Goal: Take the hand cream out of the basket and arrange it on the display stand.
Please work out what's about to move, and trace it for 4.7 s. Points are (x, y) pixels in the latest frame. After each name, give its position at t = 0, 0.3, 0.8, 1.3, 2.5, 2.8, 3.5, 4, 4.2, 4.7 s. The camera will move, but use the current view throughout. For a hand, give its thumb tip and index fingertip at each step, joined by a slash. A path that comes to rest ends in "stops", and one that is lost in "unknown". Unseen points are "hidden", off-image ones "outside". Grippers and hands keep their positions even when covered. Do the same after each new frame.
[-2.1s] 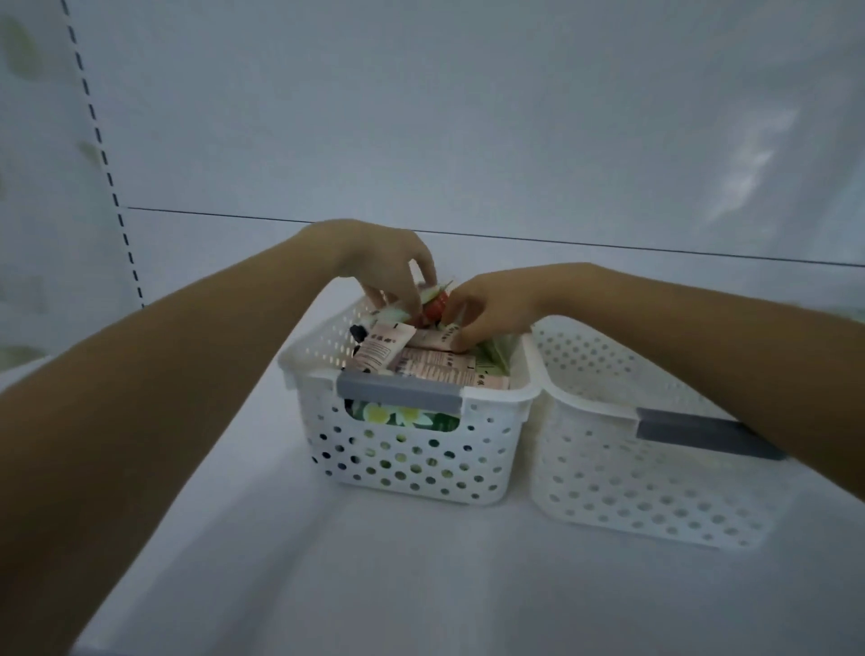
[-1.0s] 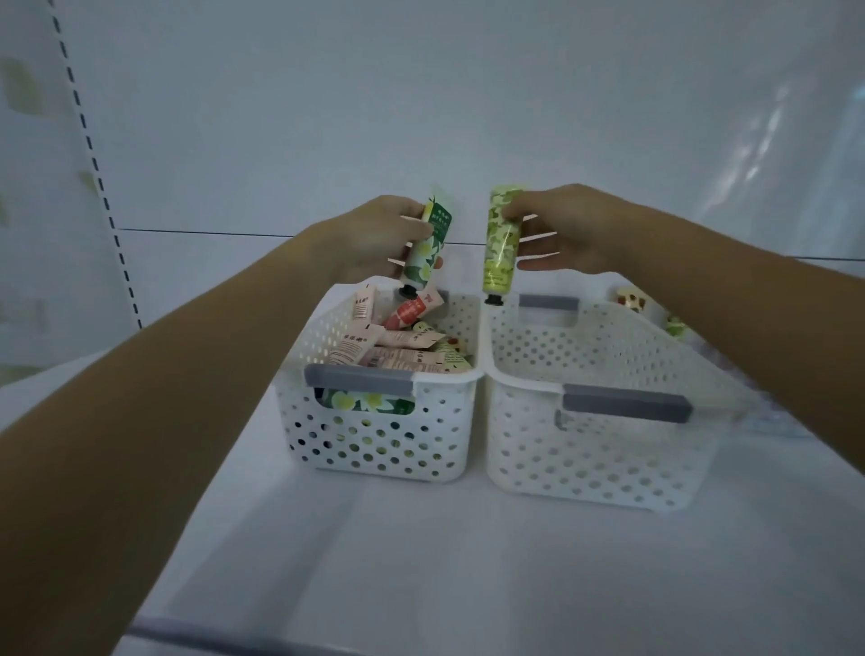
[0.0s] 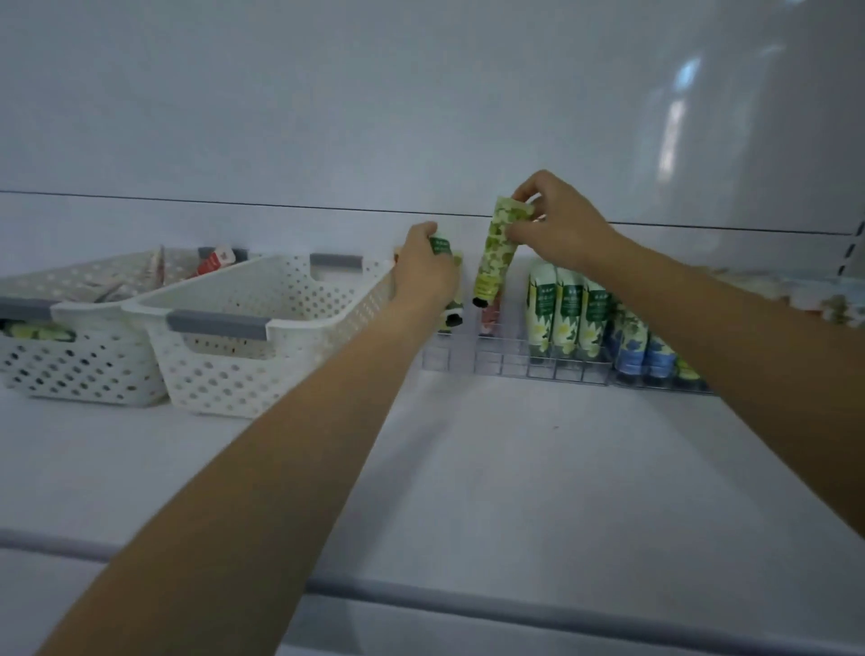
dark green floral hand cream tube: (447, 281) (434, 292) (438, 292) (434, 296) (543, 322) stops
light green patterned hand cream tube: (499, 252) (474, 259) (463, 284) (466, 291) stops
pink and red hand cream tube: (98, 292) (98, 292) (98, 292) (98, 292) (98, 292) (98, 292) (98, 292) (106, 283) (124, 252) (127, 208)
pink and red hand cream tube: (136, 304) (136, 304) (136, 304) (136, 304) (136, 304) (136, 304) (136, 304) (127, 306) (136, 308) (170, 228)
left hand: (433, 257)/(432, 223) (415, 279)/(419, 240) (421, 284)/(429, 249) (417, 288)/(425, 252) (479, 332)/(479, 313) (432, 198)/(438, 185) (105, 266)/(113, 258) (132, 256)/(151, 246) (132, 221)/(161, 218) (131, 182)/(154, 174)
right hand: (508, 223)/(509, 203) (487, 228)/(483, 217) (482, 244)/(458, 232) (487, 255)/(463, 244) (538, 274)/(531, 267) (478, 201)/(469, 190) (147, 268)/(161, 265) (144, 322)/(157, 309) (154, 321)/(165, 307) (185, 226)/(177, 218)

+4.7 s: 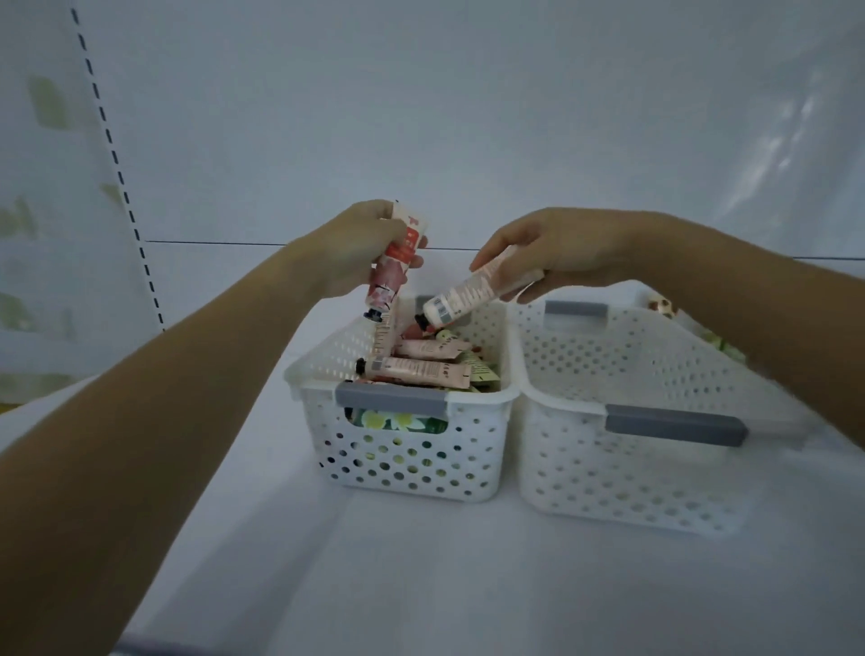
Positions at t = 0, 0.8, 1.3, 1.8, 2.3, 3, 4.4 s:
pink and red hand cream tube: (395, 264) (841, 261) (756, 338) (749, 354) (794, 316) (816, 330) (820, 332)
pink and red hand cream tube: (476, 289) outside outside (846, 350) (855, 354) stops
left hand: (402, 236)/(420, 226) (822, 226)/(848, 231) (750, 304)/(727, 277) (745, 323)/(725, 298) (778, 287)/(783, 265) (811, 309)/(806, 284) (804, 311)/(813, 288)
right hand: (487, 286)/(473, 277) outside outside/(863, 230) (824, 296)/(798, 300) (822, 300)/(790, 299) (835, 297)/(790, 295) (828, 293)/(795, 298)

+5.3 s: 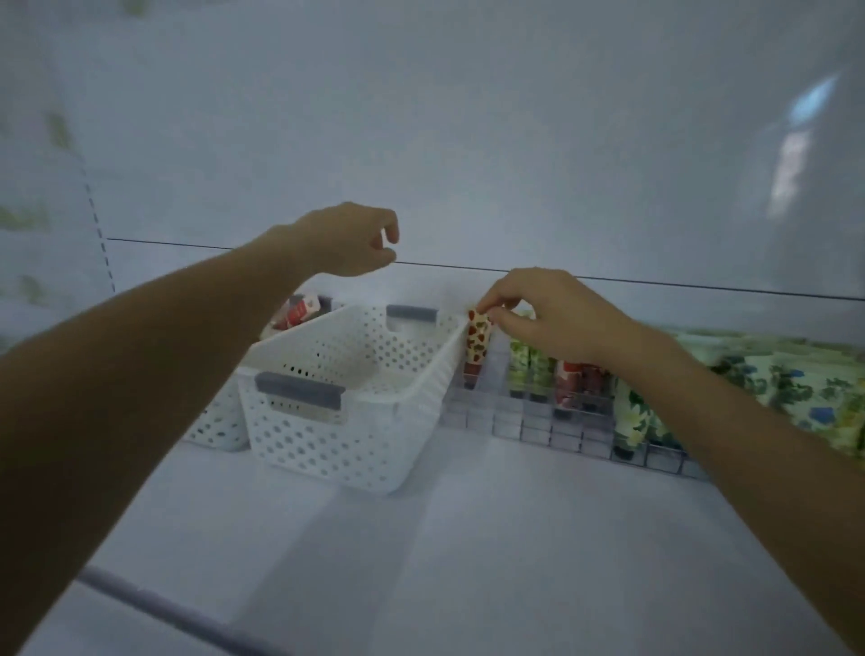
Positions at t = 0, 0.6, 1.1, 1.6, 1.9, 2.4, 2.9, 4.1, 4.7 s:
pink and red hand cream tube: (252, 313) (252, 313) (240, 316) (256, 260) (303, 241) (484, 250) (538, 316) (575, 375) (565, 383)
pink and red hand cream tube: hidden (250, 334) (262, 334) (299, 286) (366, 245) (572, 288) (598, 367) (601, 368) hidden
left hand: (395, 250)/(393, 239) (244, 294)/(261, 281) (248, 307)/(249, 291) (262, 234)/(277, 214) (314, 206)/(333, 196) (497, 208)/(514, 197) (535, 281)/(555, 269) (572, 323)/(571, 302) (350, 216)/(351, 205)
right hand: (489, 308)/(470, 309) (271, 305)/(277, 310) (257, 341)/(271, 341) (302, 256)/(317, 266) (367, 199)/(384, 212) (566, 236)/(585, 242) (598, 319)/(589, 320) (591, 459)/(575, 448) (392, 272)/(383, 258)

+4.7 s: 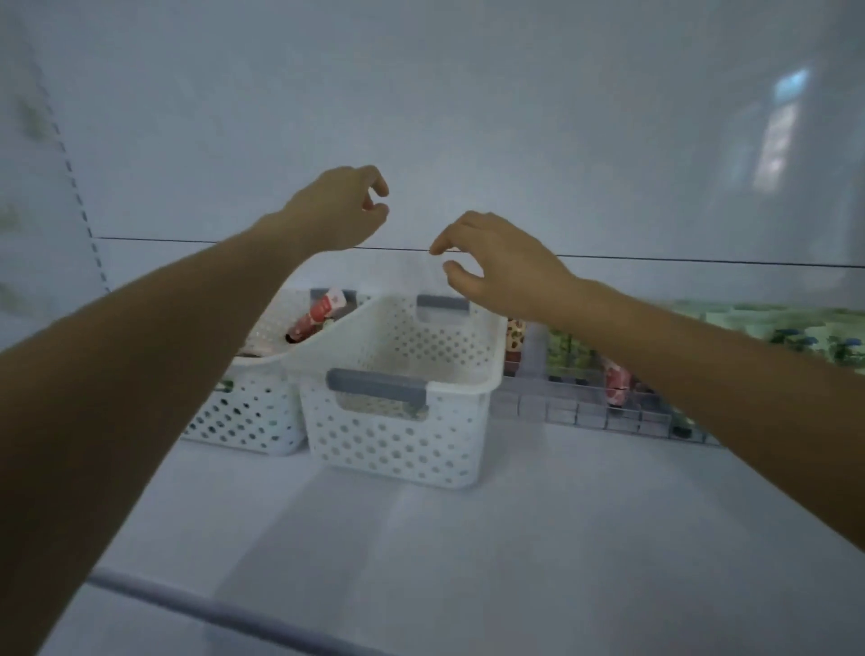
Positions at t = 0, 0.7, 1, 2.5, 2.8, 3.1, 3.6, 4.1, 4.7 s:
pink and red hand cream tube: (315, 317) (315, 317) (320, 318) (556, 276) (598, 312) (610, 330) (625, 352) (625, 375) (625, 375)
pink and red hand cream tube: hidden (268, 350) (275, 352) (639, 302) (651, 343) (642, 358) (656, 371) stops
left hand: (386, 202)/(383, 190) (298, 290)/(314, 285) (317, 317)/(328, 311) (560, 250)/(565, 243) (597, 286)/(581, 263) (613, 314)/(594, 267) (624, 349)/(607, 318) (624, 314)/(597, 273) (384, 222)/(380, 203)
right hand: (444, 259)/(429, 244) (273, 353)/(288, 348) (288, 371)/(288, 349) (638, 260)/(623, 246) (653, 305)/(642, 294) (655, 311)/(637, 305) (659, 467)/(645, 464) (654, 462)/(637, 461) (466, 277)/(450, 276)

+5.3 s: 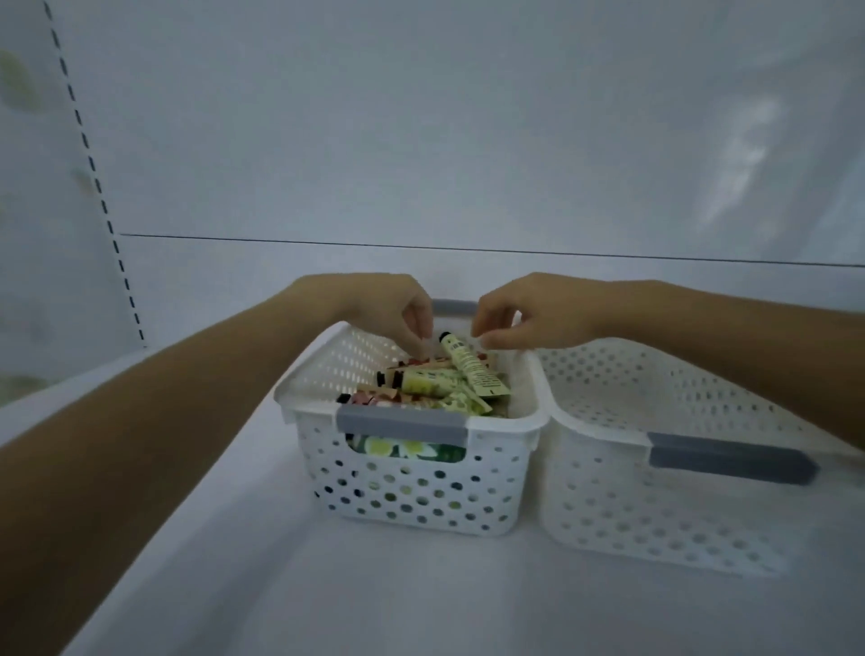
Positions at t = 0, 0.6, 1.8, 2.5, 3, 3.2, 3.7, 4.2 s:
light green patterned hand cream tube: (424, 384) (422, 384) (745, 242) (756, 292) (773, 296) (792, 285) (840, 300) (824, 337)
light green patterned hand cream tube: (472, 365) (475, 367) outside (780, 341) (737, 362) stops
left hand: (432, 361)/(430, 342) (436, 387)/(428, 374) (737, 221)/(720, 263) (749, 281)/(719, 294) (760, 294)/(711, 225) (782, 282)/(733, 215) (828, 283)/(810, 247) (826, 317)/(788, 295)
right hand: (473, 341)/(468, 338) (448, 358)/(460, 348) (864, 223)/outside (788, 301)/(767, 277) (764, 298)/(741, 277) (796, 337)/(771, 332) (864, 515)/(838, 502) (850, 506)/(809, 493)

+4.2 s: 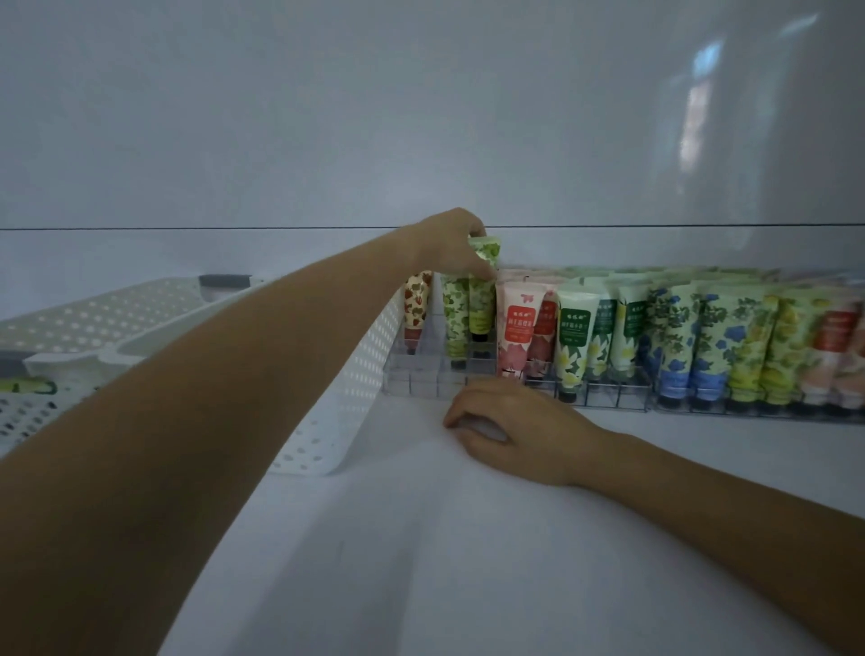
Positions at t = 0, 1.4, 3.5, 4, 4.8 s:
light green patterned hand cream tube: (482, 288) hidden (482, 322) (482, 322) hidden
light green patterned hand cream tube: hidden hidden (266, 198) (381, 250) (483, 294)
light green patterned hand cream tube: hidden hidden (456, 199) (459, 315) (453, 331)
left hand: (499, 271)/(484, 254) (178, 209)/(195, 193) (300, 177)/(320, 162) (396, 236)/(402, 200) (496, 271)/(494, 255)
right hand: (456, 426)/(443, 420) (204, 255)/(203, 251) (435, 177)/(432, 160) (444, 296)/(438, 264) (458, 436)/(447, 430)

